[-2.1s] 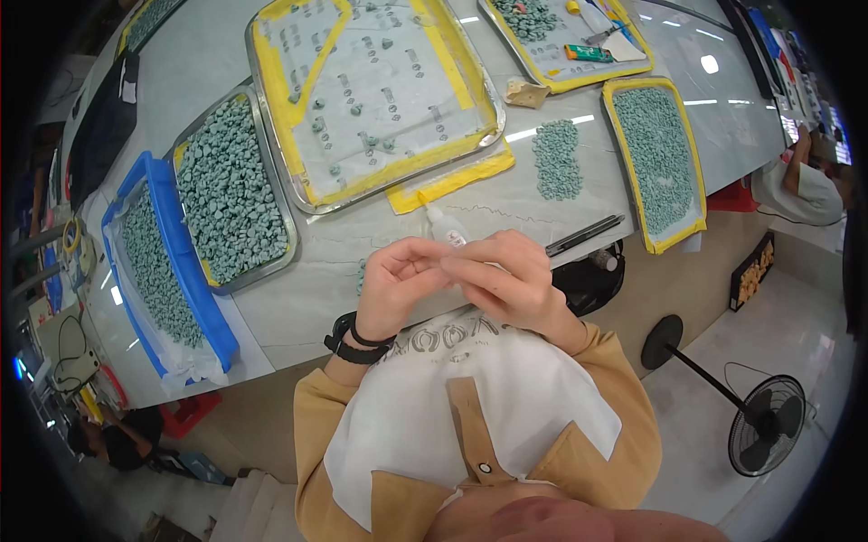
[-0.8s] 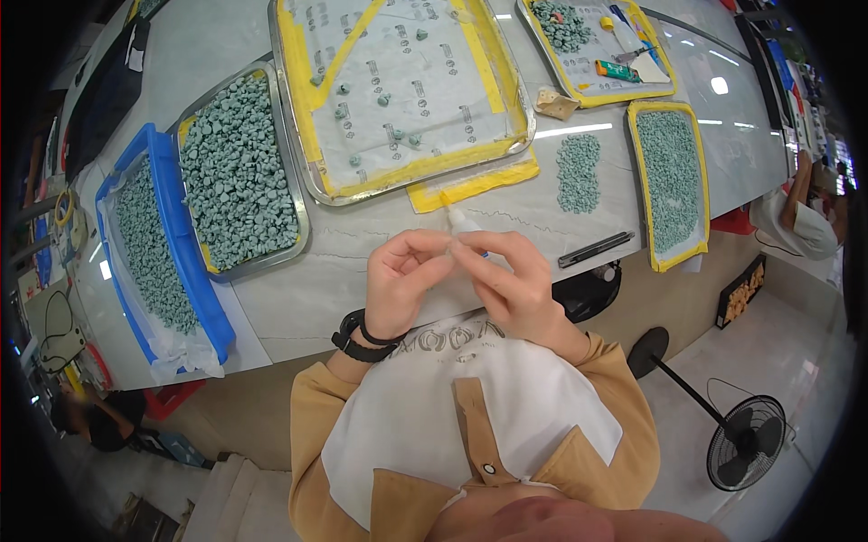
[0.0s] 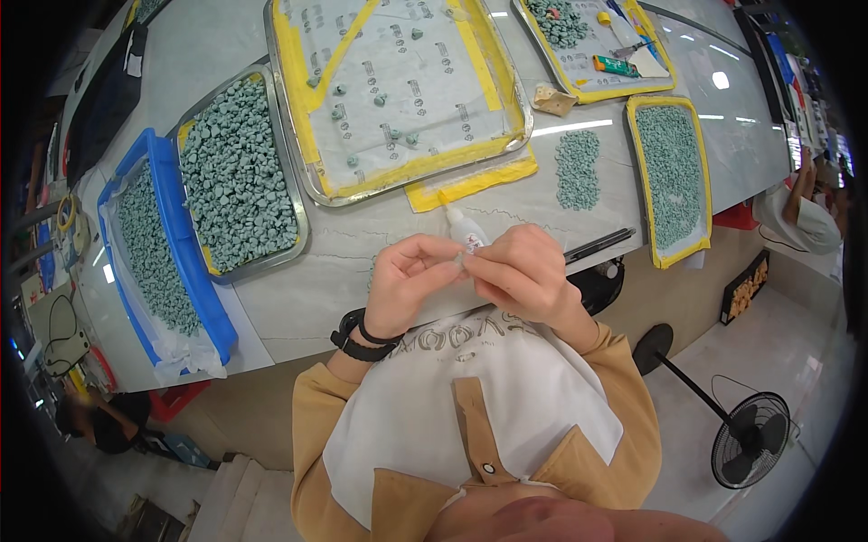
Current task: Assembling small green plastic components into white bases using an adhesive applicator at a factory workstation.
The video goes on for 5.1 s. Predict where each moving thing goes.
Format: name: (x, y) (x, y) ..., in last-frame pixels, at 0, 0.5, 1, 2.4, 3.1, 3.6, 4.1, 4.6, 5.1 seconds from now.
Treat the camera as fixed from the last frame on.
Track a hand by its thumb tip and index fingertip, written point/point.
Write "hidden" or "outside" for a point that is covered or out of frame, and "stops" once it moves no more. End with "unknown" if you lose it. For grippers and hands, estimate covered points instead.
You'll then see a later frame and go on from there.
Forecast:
white glue bottle with yellow nozzle: (465, 229) (465, 229) (465, 229) (465, 229) (465, 229) (465, 229) (539, 281) (522, 275) (508, 267)
small green plastic piece: (460, 259) (457, 264) (459, 272) (482, 277) (434, 160) (398, 81) stops
left hand: (448, 268)/(457, 249) (447, 275)/(455, 253) (447, 283)/(454, 266) (472, 292)/(480, 275) (454, 280)/(460, 264) (412, 241)/(421, 206) (431, 264)/(441, 246) (416, 246)/(429, 225) (419, 252)/(428, 228)
right hand: (482, 271)/(470, 260) (478, 269)/(473, 259) (479, 280)/(473, 273) (489, 289)/(492, 283) (478, 277)/(478, 268) (487, 276)/(465, 211) (495, 295)/(506, 251) (533, 317)/(478, 257) (487, 286)/(461, 252)

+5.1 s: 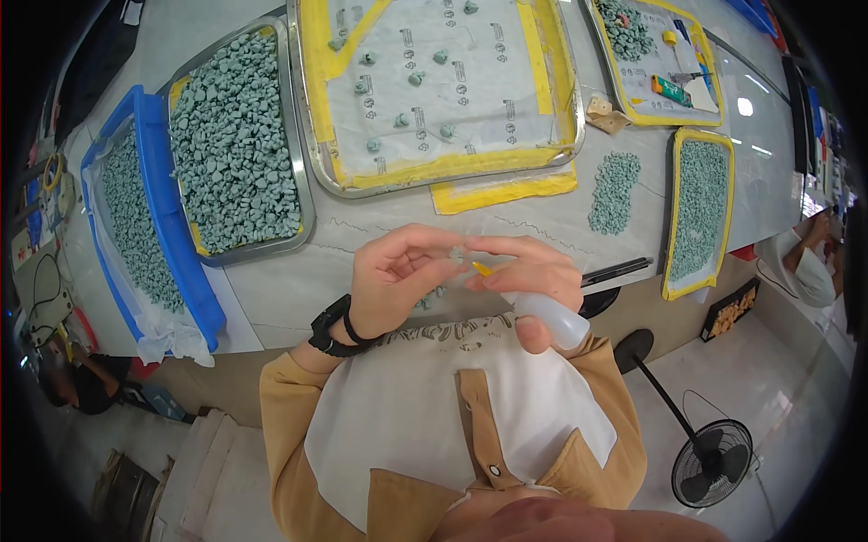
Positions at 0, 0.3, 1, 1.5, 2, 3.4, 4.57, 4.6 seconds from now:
white glue bottle with yellow nozzle: (548, 316) (545, 316) (546, 311) (510, 260) stops
small green plastic piece: (456, 255) (454, 254) (452, 254) (431, 245) (434, 250) (452, 258) (447, 221) (447, 217)
left hand: (440, 264)/(454, 239) (440, 267)/(454, 241) (438, 263)/(450, 241) (418, 254)/(429, 227) (416, 255)/(431, 231) (441, 272)/(453, 247) (445, 238)/(446, 193) (441, 222)/(442, 175)
right hand: (522, 332)/(492, 279) (514, 328)/(486, 282) (511, 316)/(490, 277) (543, 238)/(535, 213) (638, 205)/(640, 199) (476, 271)/(473, 255) (483, 250)/(485, 226) (481, 251)/(484, 225)

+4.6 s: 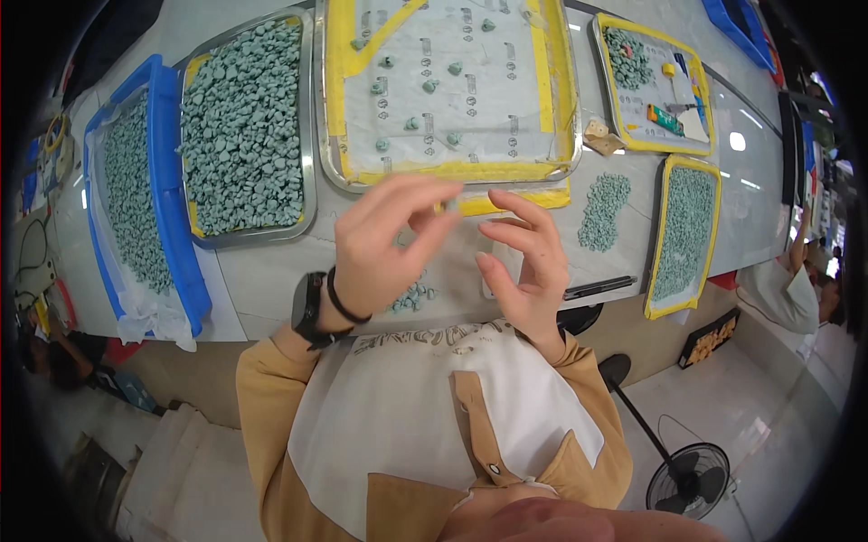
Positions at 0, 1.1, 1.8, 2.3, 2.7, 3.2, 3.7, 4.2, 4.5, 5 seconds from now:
white glue bottle with yellow nozzle: (499, 260) (512, 287) (507, 306) (552, 277) (566, 326) (549, 311) (549, 310) (565, 310) (511, 270) (503, 228)
small green plastic piece: (447, 219) (443, 80) stops
small green plastic piece: hidden hidden (465, 278) (461, 269) (457, 261) (456, 259) (456, 261) (451, 262) (443, 262) (441, 262)
left hand: (441, 224)/(447, 178) (425, 260)/(432, 251) (451, 276)/(469, 258) (443, 296)/(466, 278) (448, 272)/(465, 245) (447, 276)/(455, 246) (446, 275)/(454, 248) (448, 274)/(454, 246) (443, 276)/(447, 247) (438, 277)/(443, 247)
right hand: (477, 254)/(483, 228) (481, 288)/(495, 257) (480, 280)/(486, 269) (518, 247)/(546, 241) (554, 392)/(543, 302) (548, 336)/(494, 284) (525, 328)/(489, 285) (541, 329)/(505, 283) (502, 260)/(493, 237) (598, 204)/(602, 196)

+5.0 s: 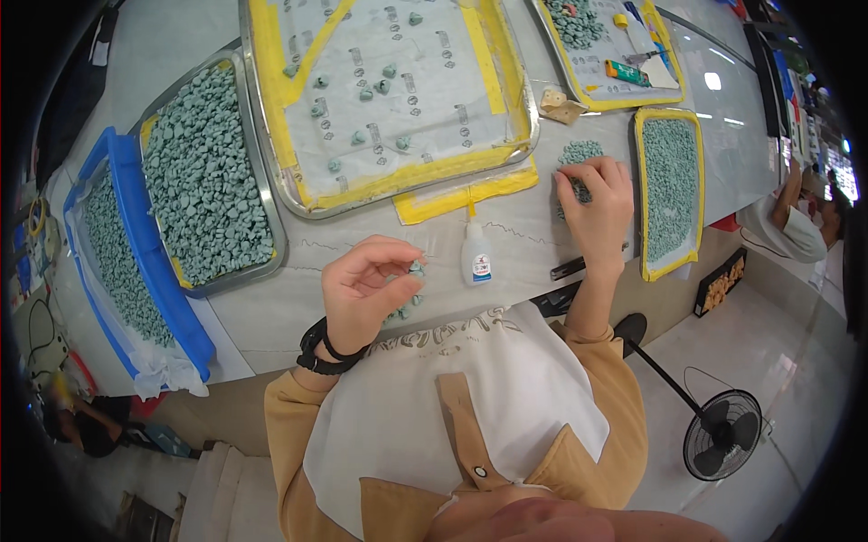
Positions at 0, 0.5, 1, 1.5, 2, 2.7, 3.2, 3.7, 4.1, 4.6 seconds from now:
small green plastic piece: (415, 268) (437, 283) (448, 291) (444, 282) (434, 273) (433, 269) (397, 174) (360, 77) stops
left hand: (413, 284)/(412, 254) (432, 295)/(437, 257) (438, 309)/(452, 274) (437, 299)/(446, 261) (430, 289)/(429, 258) (423, 282)/(431, 257) (421, 279)/(432, 262) (395, 247)/(386, 205) (419, 300)/(426, 291) (402, 303)/(410, 292)
right hand: (570, 176)/(572, 168) (479, 268)/(480, 259) (453, 276)/(445, 267) (448, 269)/(446, 258) (455, 274)/(449, 267) (459, 278)/(447, 267) (456, 278)/(450, 268) (544, 419)/(576, 432) (548, 417)/(543, 418) (479, 290)/(461, 251)

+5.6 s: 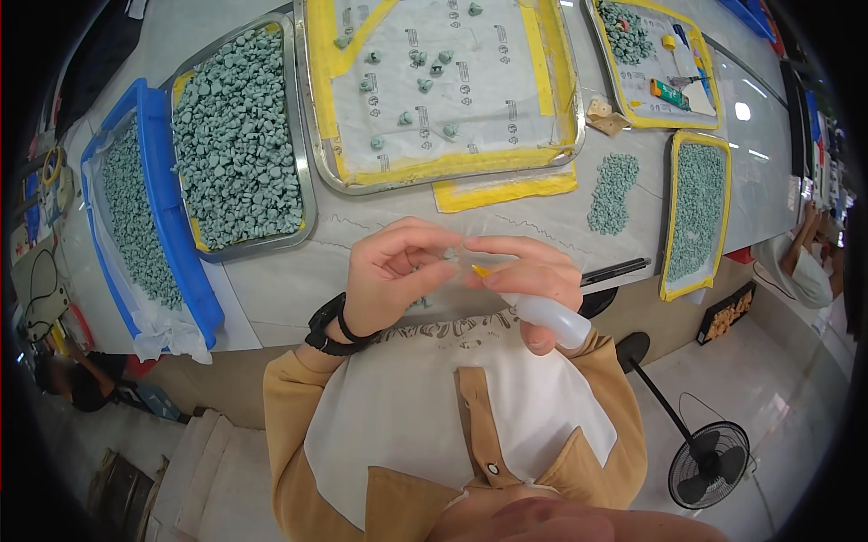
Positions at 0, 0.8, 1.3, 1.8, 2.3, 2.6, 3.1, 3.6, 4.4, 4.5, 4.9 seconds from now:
white glue bottle with yellow nozzle: (549, 316) (542, 317) (541, 311) (542, 313) (543, 312) (544, 309) (502, 241) stops
right hand: (537, 356)/(491, 279) (506, 322)/(483, 282) (500, 318)/(482, 277) (513, 331)/(482, 278) (515, 329)/(484, 278) (516, 325)/(489, 277) (536, 235)/(522, 210) (605, 174)/(609, 172) (485, 278)/(476, 264) (484, 278)/(479, 260) (477, 281)/(469, 262)

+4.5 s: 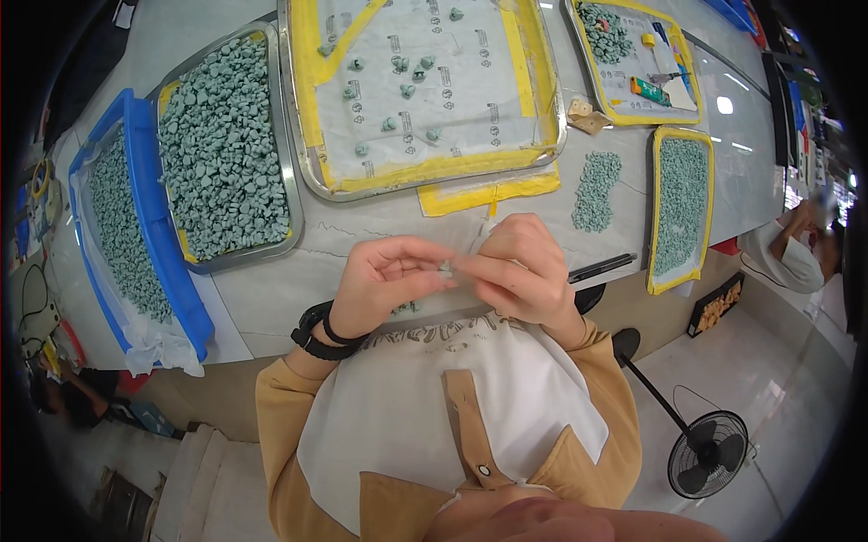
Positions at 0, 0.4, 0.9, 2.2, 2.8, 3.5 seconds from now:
white glue bottle with yellow nozzle: (484, 234) (484, 234) (484, 234) (484, 234) (484, 234) (544, 321)
small green plastic piece: (445, 268) (444, 271) (439, 265) (447, 260) (415, 182) (329, 68)
left hand: (432, 280)/(445, 254) (432, 279)/(447, 252) (430, 273)/(443, 249) (429, 269)/(445, 250) (417, 244)/(409, 179) (428, 261)/(445, 243)
right hand: (472, 279)/(467, 261) (465, 283)/(456, 264) (472, 283)/(456, 261) (468, 266)/(466, 261) (486, 257)/(488, 235) (484, 333)/(506, 283)

